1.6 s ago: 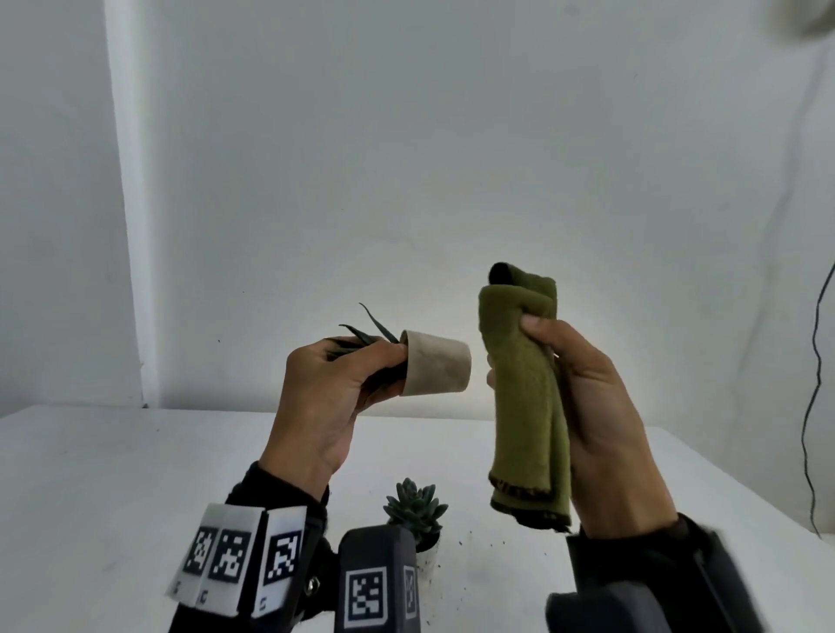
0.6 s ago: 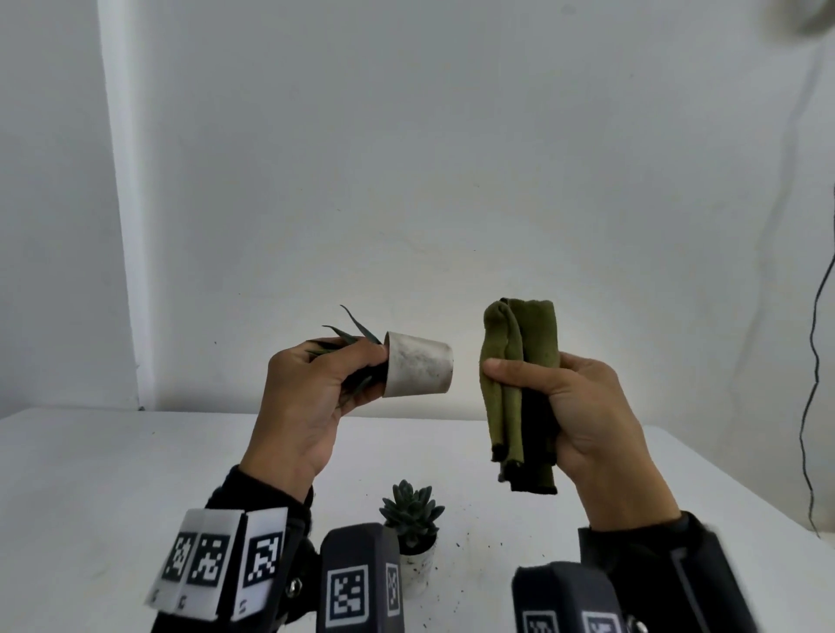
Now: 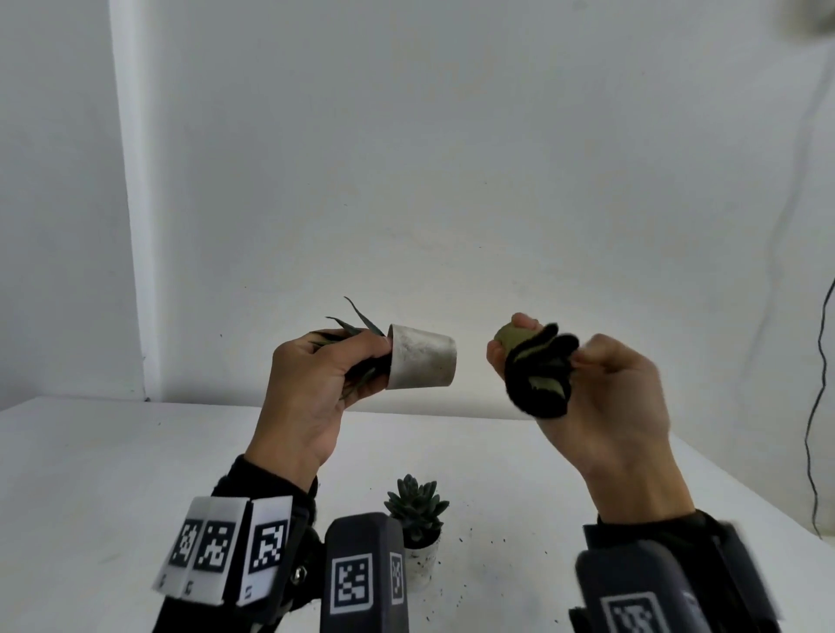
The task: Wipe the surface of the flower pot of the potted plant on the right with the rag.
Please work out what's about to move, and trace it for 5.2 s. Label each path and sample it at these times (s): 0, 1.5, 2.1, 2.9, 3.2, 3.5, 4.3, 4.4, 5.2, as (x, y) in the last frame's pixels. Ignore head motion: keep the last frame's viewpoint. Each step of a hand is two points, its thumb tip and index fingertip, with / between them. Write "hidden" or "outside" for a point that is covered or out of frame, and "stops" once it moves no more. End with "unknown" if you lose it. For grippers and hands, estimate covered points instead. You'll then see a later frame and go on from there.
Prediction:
spiky plant in white pot: (398, 356) (405, 361) (413, 358) (434, 370) (440, 375) (431, 369) (426, 374) (422, 374) (415, 382)
olive green rag: (536, 368) (547, 374) (507, 396) (483, 405) (503, 406) (473, 403) (461, 408) (459, 405) (457, 413)
left hand: (384, 343)/(378, 342) (395, 349)/(386, 344) (407, 362)/(390, 340) (431, 374)/(418, 353) (436, 376)/(419, 357) (432, 368)/(418, 347) (424, 363)/(412, 365) (422, 361)/(413, 364) (413, 369)/(408, 371)
right hand: (569, 355)/(519, 313) (497, 367)/(517, 352) (483, 350)/(482, 354) (470, 351)/(467, 359) (494, 341)/(499, 362) (459, 343)/(458, 344) (447, 356)/(447, 344) (445, 354)/(444, 338) (436, 368)/(432, 348)

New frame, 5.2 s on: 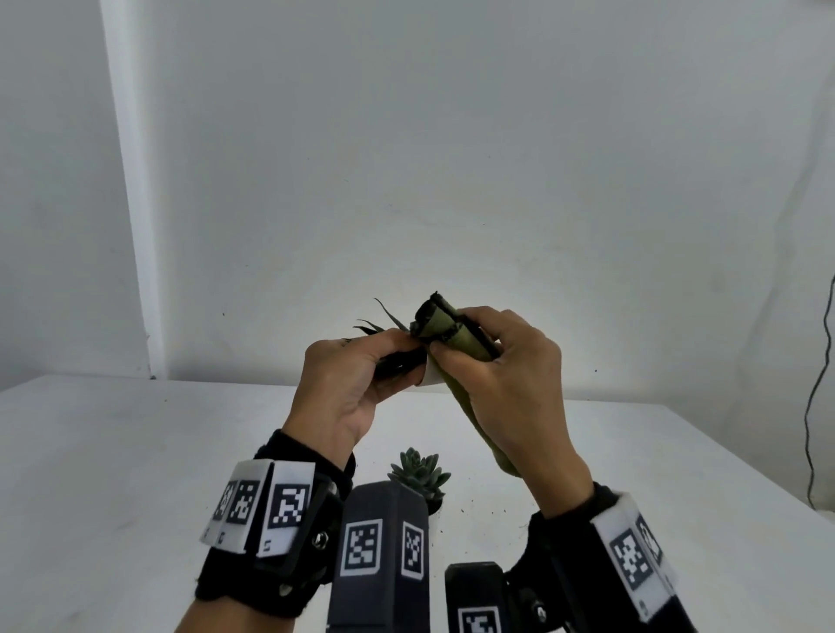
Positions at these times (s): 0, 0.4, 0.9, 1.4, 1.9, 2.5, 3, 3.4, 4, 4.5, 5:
spiky plant in white pot: (417, 356) (414, 348) (423, 346) (427, 342) (421, 341) (411, 361) (426, 343) (432, 337) (437, 320) (432, 335) (433, 346)
olive green rag: (459, 386) (518, 375) (477, 383) (498, 377) (500, 371) (456, 393) (542, 370) (544, 370) (539, 373) (522, 373) (503, 382)
left hand: (415, 343)/(410, 345) (404, 336)/(394, 341) (414, 331)/(403, 337) (416, 330)/(408, 336) (410, 330)/(401, 335) (418, 340)/(412, 346) (415, 325)/(404, 330) (418, 317)/(409, 306) (435, 323)/(414, 295) (423, 341)/(406, 313) (424, 337)/(409, 321)
right hand: (438, 342)/(434, 322) (489, 318)/(498, 318) (461, 343)/(455, 332) (472, 327)/(478, 310) (465, 325)/(470, 313) (427, 364)/(422, 346) (514, 309)/(501, 316) (520, 310)/(506, 314) (513, 314)/(510, 318) (489, 324)/(493, 308) (459, 338)/(463, 325)

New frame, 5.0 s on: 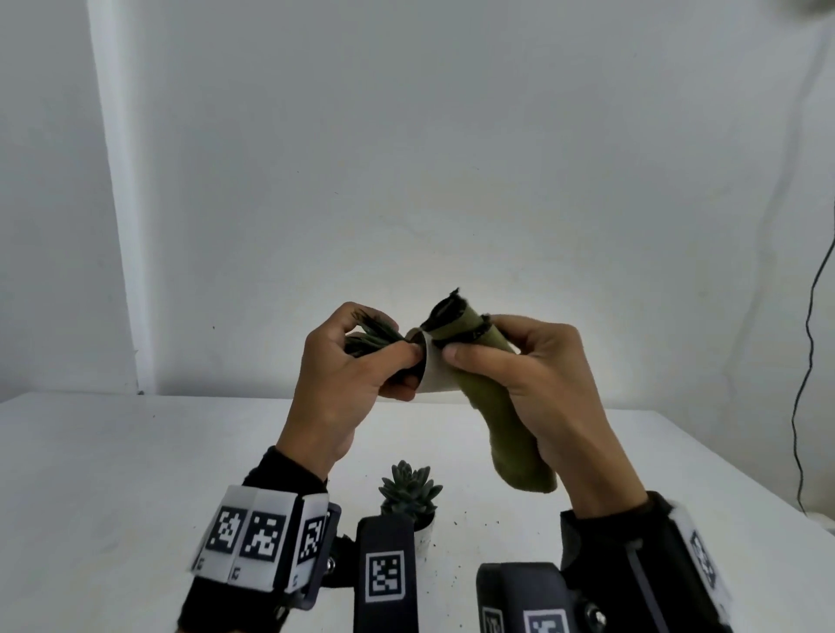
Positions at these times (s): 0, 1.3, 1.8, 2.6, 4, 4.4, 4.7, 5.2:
spiky plant in white pot: (421, 359) (428, 389) (409, 353) (418, 357) (428, 366) (428, 358) (422, 357) (420, 353)
olive green rag: (491, 394) (492, 408) (518, 387) (506, 392) (478, 402) (467, 390) (471, 393) (499, 388)
left hand: (413, 350)/(397, 334) (423, 363)/(412, 354) (400, 339)/(386, 330) (409, 338)/(393, 331) (420, 347)/(402, 340) (420, 336)/(403, 332) (414, 338)/(398, 333) (408, 333)/(396, 330)
right hand: (447, 351)/(451, 338) (451, 374)/(443, 359) (485, 337)/(492, 325) (475, 340)/(482, 323) (462, 358)/(454, 355) (447, 339)/(445, 321) (449, 344)/(449, 331) (475, 339)/(478, 322)

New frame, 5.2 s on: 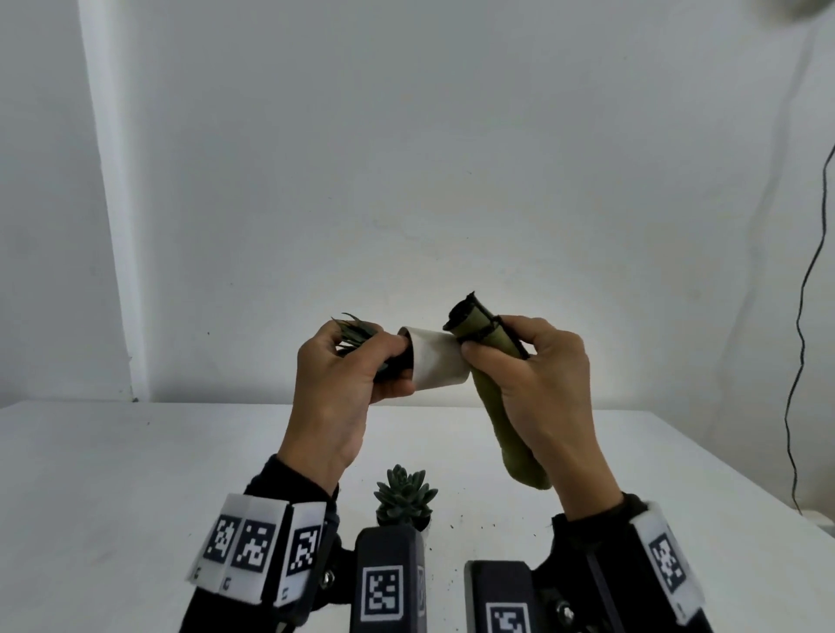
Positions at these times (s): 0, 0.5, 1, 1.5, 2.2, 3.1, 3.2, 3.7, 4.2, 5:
spiky plant in white pot: (414, 358) (408, 355) (407, 348) (399, 353) (385, 362) (390, 347) (392, 344) (400, 358) (409, 354) (407, 353)
olive green rag: (492, 392) (479, 394) (510, 377) (469, 400) (463, 398) (482, 395) (486, 387) (444, 395) (475, 390) (493, 391)
left hand: (401, 338)/(389, 335) (396, 330)/(383, 329) (394, 329)/(379, 331) (388, 331)/(375, 332) (372, 337)/(364, 347) (375, 329)/(361, 326) (379, 331)/(360, 326) (405, 339)/(390, 328) stops
right hand: (468, 342)/(470, 326) (460, 352)/(454, 343) (490, 327)/(494, 333) (442, 359)/(442, 351) (442, 367)/(436, 348) (451, 348)/(454, 340) (462, 339)/(465, 336) (430, 356)/(425, 332) (460, 342)/(461, 329) (480, 345)/(481, 327)

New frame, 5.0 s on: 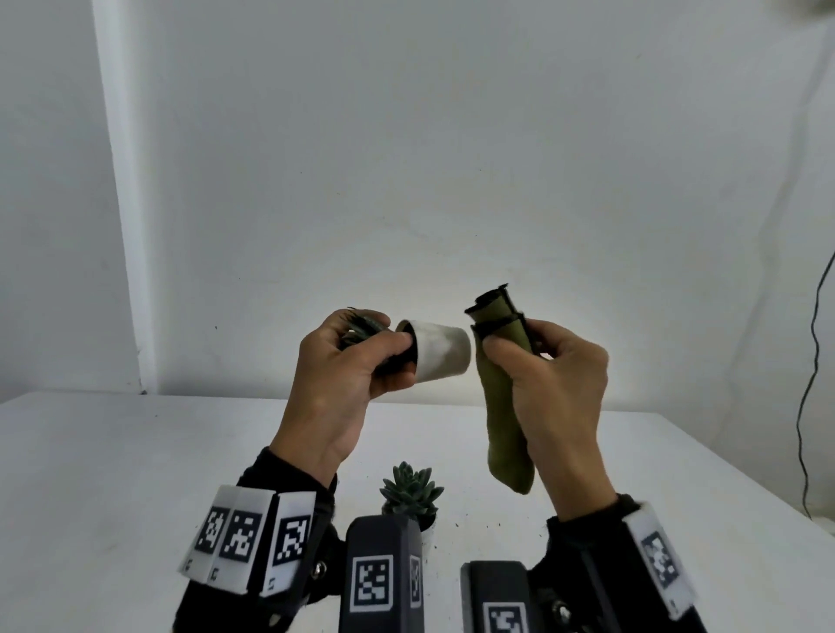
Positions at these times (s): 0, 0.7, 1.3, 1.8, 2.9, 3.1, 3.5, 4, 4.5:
spiky plant in white pot: (415, 350) (419, 355) (419, 354) (401, 347) (388, 343) (391, 343) (409, 353) (387, 342) (409, 350)
olive green rag: (501, 389) (470, 391) (485, 385) (497, 377) (511, 371) (509, 372) (486, 383) (465, 388) (466, 385)
left hand: (407, 336)/(394, 325) (411, 338)/(395, 328) (411, 334)/(398, 331) (392, 325)/(385, 328) (381, 327)/(374, 334) (383, 332)/(373, 332) (398, 332)/(394, 340) (372, 324)/(366, 331) (399, 329)/(384, 331)
right hand: (489, 342)/(490, 325) (459, 353)/(451, 321) (469, 344)/(469, 313) (468, 329)/(474, 310) (487, 326)/(492, 301) (485, 328)/(492, 302) (471, 347)/(465, 309) (448, 353)/(444, 318) (458, 356)/(452, 319)

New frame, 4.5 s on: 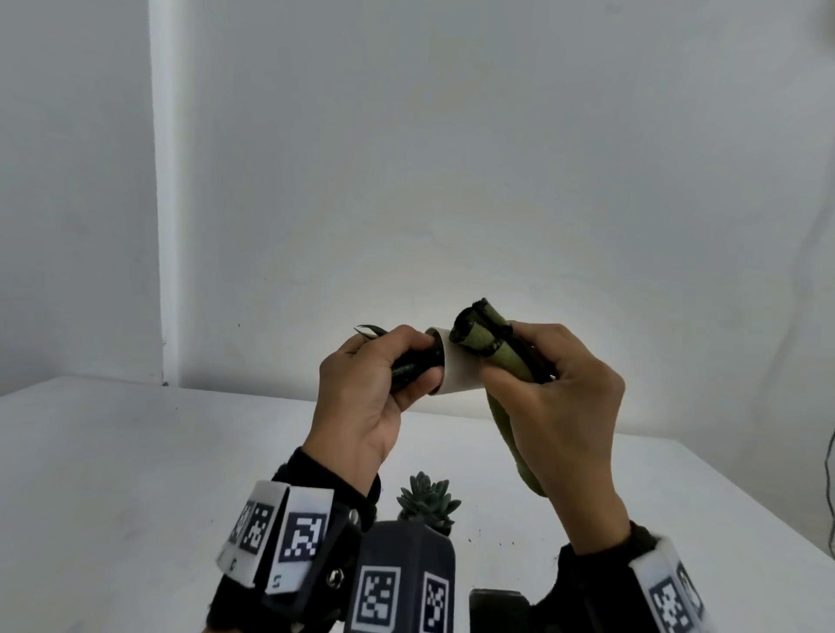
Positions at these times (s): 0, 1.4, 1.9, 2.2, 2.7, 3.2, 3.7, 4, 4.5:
spiky plant in white pot: (438, 360) (456, 385) (471, 391) (435, 380) (468, 368) (419, 343) (455, 368) (452, 375) (458, 368)
olive green rag: (496, 399) (514, 421) (523, 416) (509, 429) (536, 409) (500, 425) (519, 408) (508, 416) (555, 397)
left hand: (429, 338)/(414, 340) (455, 350)/(450, 358) (474, 364)/(467, 370) (434, 349)/(436, 356) (460, 349)/(453, 354) (410, 322)/(403, 334) (451, 341)/(437, 351) (448, 347)/(430, 358) (447, 343)/(438, 353)
right hand: (488, 369)/(485, 332) (485, 388)/(481, 358) (494, 378)/(490, 349) (471, 399)/(470, 369) (518, 364)/(515, 329) (474, 393)/(470, 364) (505, 365)/(505, 336) (492, 378)/(484, 353) (538, 355)/(540, 340)

